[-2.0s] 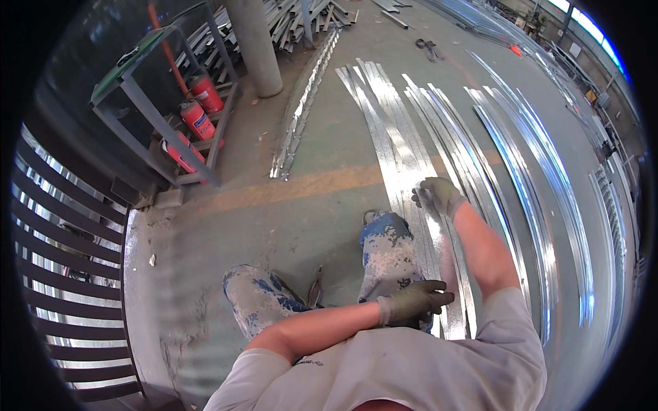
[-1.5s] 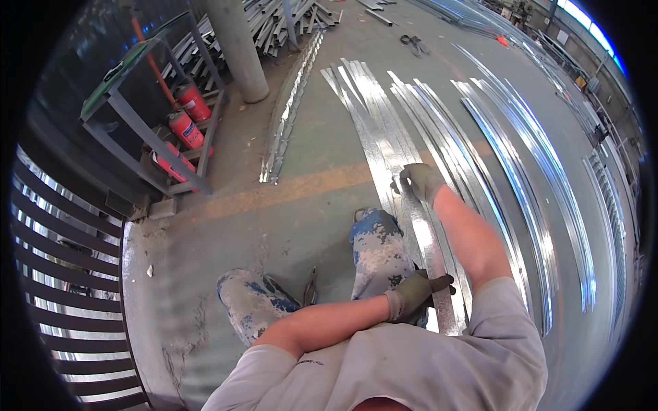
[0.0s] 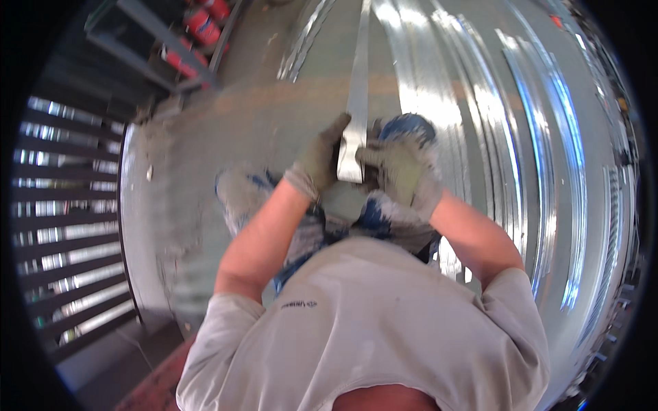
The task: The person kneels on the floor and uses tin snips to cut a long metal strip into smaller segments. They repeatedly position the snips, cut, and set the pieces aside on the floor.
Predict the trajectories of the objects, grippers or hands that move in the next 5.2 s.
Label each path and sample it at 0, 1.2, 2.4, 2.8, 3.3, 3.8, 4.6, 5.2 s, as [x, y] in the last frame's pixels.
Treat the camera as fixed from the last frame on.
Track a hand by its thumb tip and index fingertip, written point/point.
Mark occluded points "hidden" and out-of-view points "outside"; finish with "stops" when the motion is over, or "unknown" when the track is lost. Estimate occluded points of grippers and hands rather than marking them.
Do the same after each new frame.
long galvanized metal strip: [359, 87] [295, 124] [299, 115] [290, 106] [303, 107] [307, 106] [298, 116] [297, 125]
snips with red and blue-yellow handles: [316, 190] [316, 190] [325, 185] [331, 152] [323, 160] [304, 168] [329, 187] [320, 186]
left hand: [342, 117]/[371, 131] [274, 145]/[291, 152] [278, 158]/[290, 160] [271, 149]/[285, 146] [279, 160]/[291, 156] [288, 163]/[297, 157] stops
right hand: [356, 150]/[348, 151] [325, 194]/[334, 199] [331, 196]/[332, 199] [332, 152]/[331, 156] [335, 179]/[336, 179] [304, 184]/[304, 175] [344, 212]/[341, 202] [337, 206]/[333, 201]

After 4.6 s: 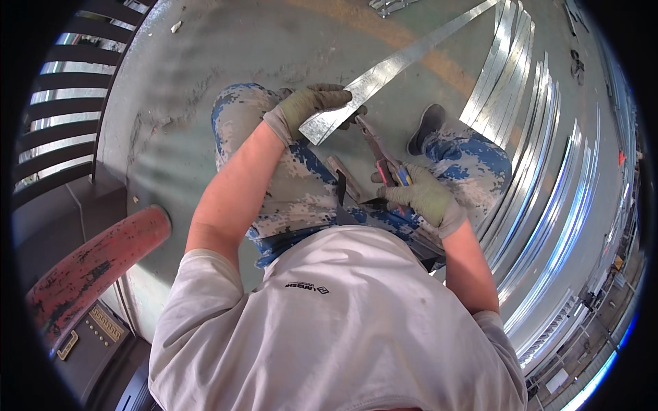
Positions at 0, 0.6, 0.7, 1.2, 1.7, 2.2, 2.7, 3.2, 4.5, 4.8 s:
long galvanized metal strip: [399, 62] [389, 70] [389, 70] [385, 69] [380, 64] [382, 65] [381, 65] [382, 65] [389, 63] [390, 62]
snips with red and blue-yellow handles: [379, 155] [376, 118] [377, 117] [379, 95] [380, 70] [378, 79] [370, 86] [373, 81] [384, 96] [376, 124]
left hand: [350, 96]/[360, 98] [347, 101]/[357, 100] [347, 102]/[356, 101] [336, 105]/[335, 113] [323, 107]/[323, 113] stops
right hand: [381, 193]/[380, 178] [377, 182]/[372, 171] [379, 179]/[374, 167] [373, 169]/[370, 161] [370, 172]/[365, 162] [377, 163]/[375, 149] [379, 164]/[376, 149] [375, 163]/[373, 155] [381, 164]/[364, 164] [374, 170]/[361, 164]

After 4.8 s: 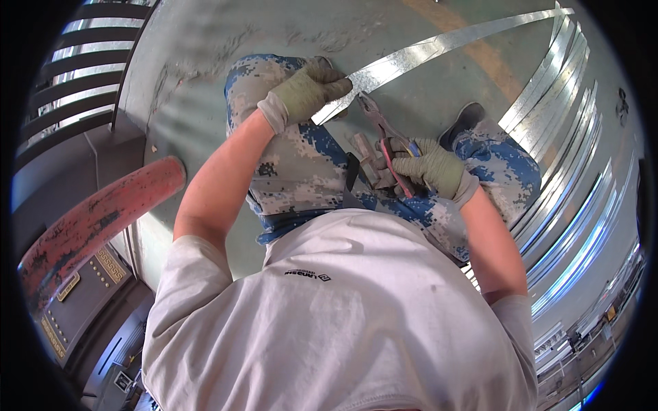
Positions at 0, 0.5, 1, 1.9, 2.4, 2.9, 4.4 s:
long galvanized metal strip: [432, 47] [431, 47] [428, 48] [421, 51] [418, 52] [418, 53] [411, 53]
snips with red and blue-yellow handles: [388, 135] [387, 138] [367, 141] [365, 139] [367, 140] [367, 140] [357, 150]
right hand: [393, 161]/[382, 151] [388, 169]/[379, 159] [370, 172]/[371, 167] [370, 173]/[371, 161] [373, 172]/[374, 156] [373, 169]/[377, 142] [374, 173]/[352, 170]

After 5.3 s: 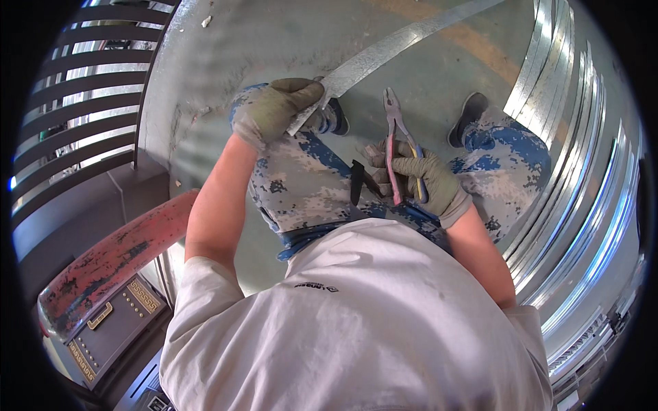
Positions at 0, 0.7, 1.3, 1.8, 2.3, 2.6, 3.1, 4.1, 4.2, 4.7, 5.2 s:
long galvanized metal strip: [396, 43] [354, 59] [344, 65] [354, 58] [368, 51] [371, 50] [368, 52] [363, 61] [363, 63] [362, 62] [358, 61]
snips with red and blue-yellow handles: [398, 136] [349, 148] [354, 151] [348, 147] [343, 140] [343, 138] [341, 138] [342, 147] [341, 147] [342, 150] [331, 148]
left hand: [321, 88]/[325, 93] [255, 127]/[260, 128] [252, 125]/[256, 130] [260, 125]/[255, 132] [270, 128]/[256, 134] [269, 129]/[257, 135] [270, 129]/[258, 136] [265, 136]/[255, 140] stops
right hand: [395, 162]/[383, 149] [359, 183]/[351, 168] [365, 183]/[358, 172] [359, 179]/[358, 173] [352, 173]/[352, 163] [352, 171]/[353, 161] [350, 172]/[346, 159] [350, 165]/[339, 160] [352, 164]/[340, 159] [357, 164]/[338, 169] [349, 161]/[326, 166]

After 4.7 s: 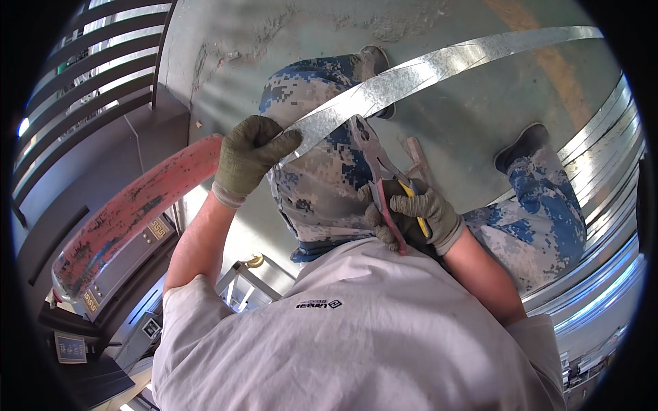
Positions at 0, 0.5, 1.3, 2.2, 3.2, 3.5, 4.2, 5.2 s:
long galvanized metal strip: [432, 67] [426, 64] [448, 47] [455, 48] [439, 54] [435, 58] [453, 46] [428, 73]
snips with red and blue-yellow handles: [382, 175] [371, 174] [405, 164] [407, 140] [403, 144] [403, 158] [398, 155] [464, 73]
left hand: [295, 139]/[278, 142] [292, 133]/[280, 133] [292, 121]/[282, 123] [294, 118]/[285, 121] [292, 126]/[280, 126] [288, 132]/[277, 133] [290, 120]/[279, 123] [281, 123]/[278, 128]
right hand: [396, 201]/[373, 192] [387, 199]/[360, 190] [400, 198]/[392, 174] [405, 177]/[405, 157] [405, 186]/[401, 172] [410, 193]/[391, 174] [402, 193]/[385, 166] [453, 79]/[440, 58]

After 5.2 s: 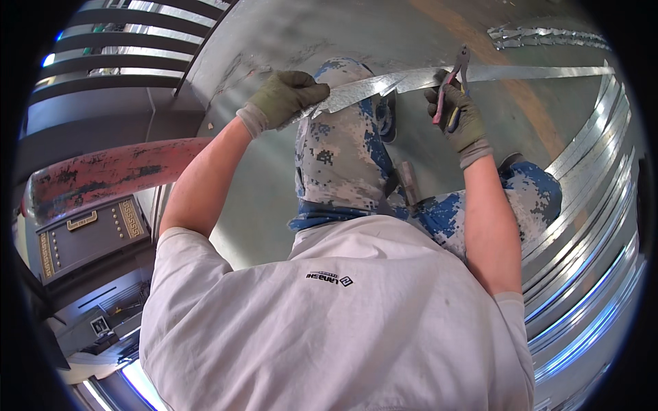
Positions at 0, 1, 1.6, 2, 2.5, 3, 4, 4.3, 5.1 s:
long galvanized metal strip: [432, 77] [408, 75] [403, 78] [409, 64] [413, 64] [414, 64] [417, 66] stops
snips with red and blue-yellow handles: [455, 85] [438, 75] [413, 81] [405, 136] [395, 128] [395, 125] [394, 127] [394, 133] [387, 127]
left hand: [325, 91]/[319, 98] [329, 121]/[344, 112] [306, 79]/[341, 72] [305, 73]/[328, 66] [308, 79]/[328, 69] [309, 80]/[329, 70] [308, 82]/[326, 72] [306, 86]/[322, 71] [296, 90]/[311, 76]
right hand: [447, 87]/[440, 76] [430, 86]/[419, 69] [407, 101]/[393, 84] [400, 161]/[397, 145] [389, 157]/[393, 146] [390, 154]/[396, 137] [386, 154]/[390, 150] [391, 159]/[381, 154] [402, 150]/[365, 155]

